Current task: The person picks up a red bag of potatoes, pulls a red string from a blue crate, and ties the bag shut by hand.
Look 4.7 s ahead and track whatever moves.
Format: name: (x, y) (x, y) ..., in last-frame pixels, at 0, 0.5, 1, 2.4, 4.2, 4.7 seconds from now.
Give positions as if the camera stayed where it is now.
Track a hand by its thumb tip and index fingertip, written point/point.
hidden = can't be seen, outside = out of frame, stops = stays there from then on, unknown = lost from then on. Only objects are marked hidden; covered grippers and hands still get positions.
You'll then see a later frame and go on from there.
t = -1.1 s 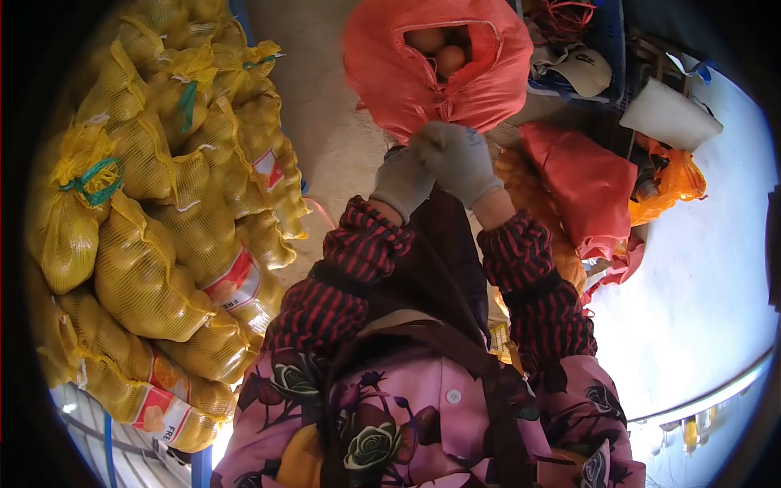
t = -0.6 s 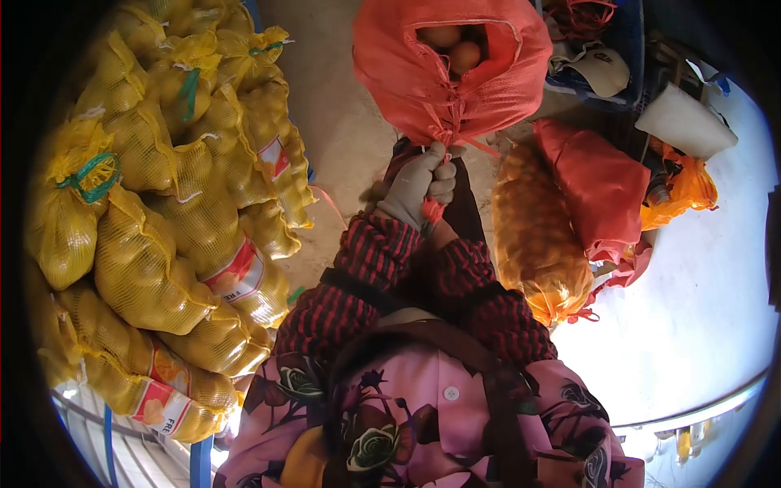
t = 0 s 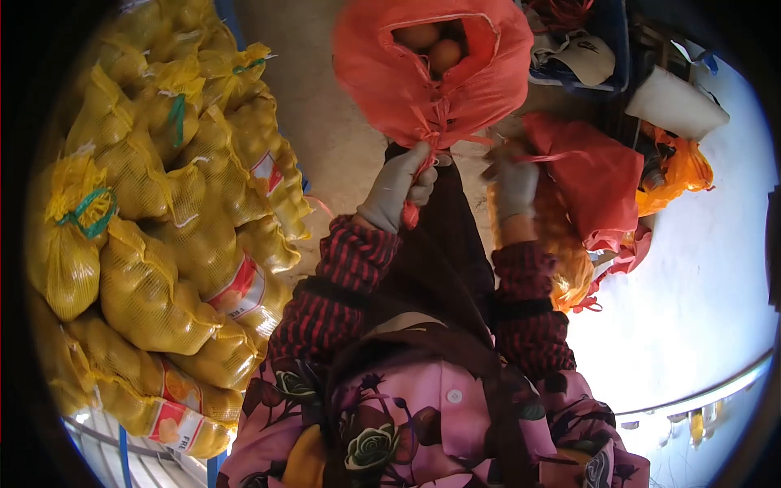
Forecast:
red bag of potatoes: (432, 68) (433, 64) (434, 68) (436, 66) (439, 42) (439, 47)
red string: (470, 140) (446, 138) (442, 194) (421, 162) (471, 78) (492, 112)
left hand: (429, 150)/(447, 167) (429, 148)/(428, 162) (435, 148)/(423, 155) (423, 143)/(426, 151) (436, 146)/(429, 138) (429, 131)/(429, 140)
right hand: (493, 154)/(487, 154) (438, 194)/(431, 183) (466, 223)/(462, 219) (431, 166)/(438, 152) (495, 59)/(478, 56) (549, 109)/(540, 108)

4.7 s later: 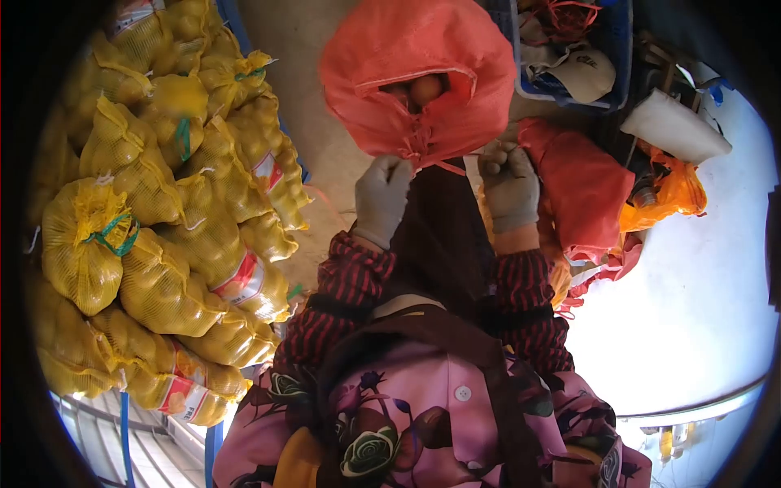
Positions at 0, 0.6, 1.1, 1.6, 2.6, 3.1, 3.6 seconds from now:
red bag of potatoes: (417, 78) (416, 80) (417, 82) (417, 87) (411, 95) (415, 95) (444, 78)
red string: (447, 161) (438, 156) (437, 156) (425, 163) (390, 175) (430, 177) (448, 174)
left hand: (403, 160)/(403, 167) (406, 162)/(403, 174) (397, 162)/(404, 174) (397, 177)/(403, 176) (396, 172)/(408, 176) (391, 180)/(398, 177) (396, 157)/(388, 121)
right hand: (520, 141)/(511, 139) (501, 127)/(493, 119) (483, 152)/(480, 144) (402, 182)/(397, 178) (406, 172)/(413, 167) (457, 164)/(460, 158) (494, 156)/(490, 154)

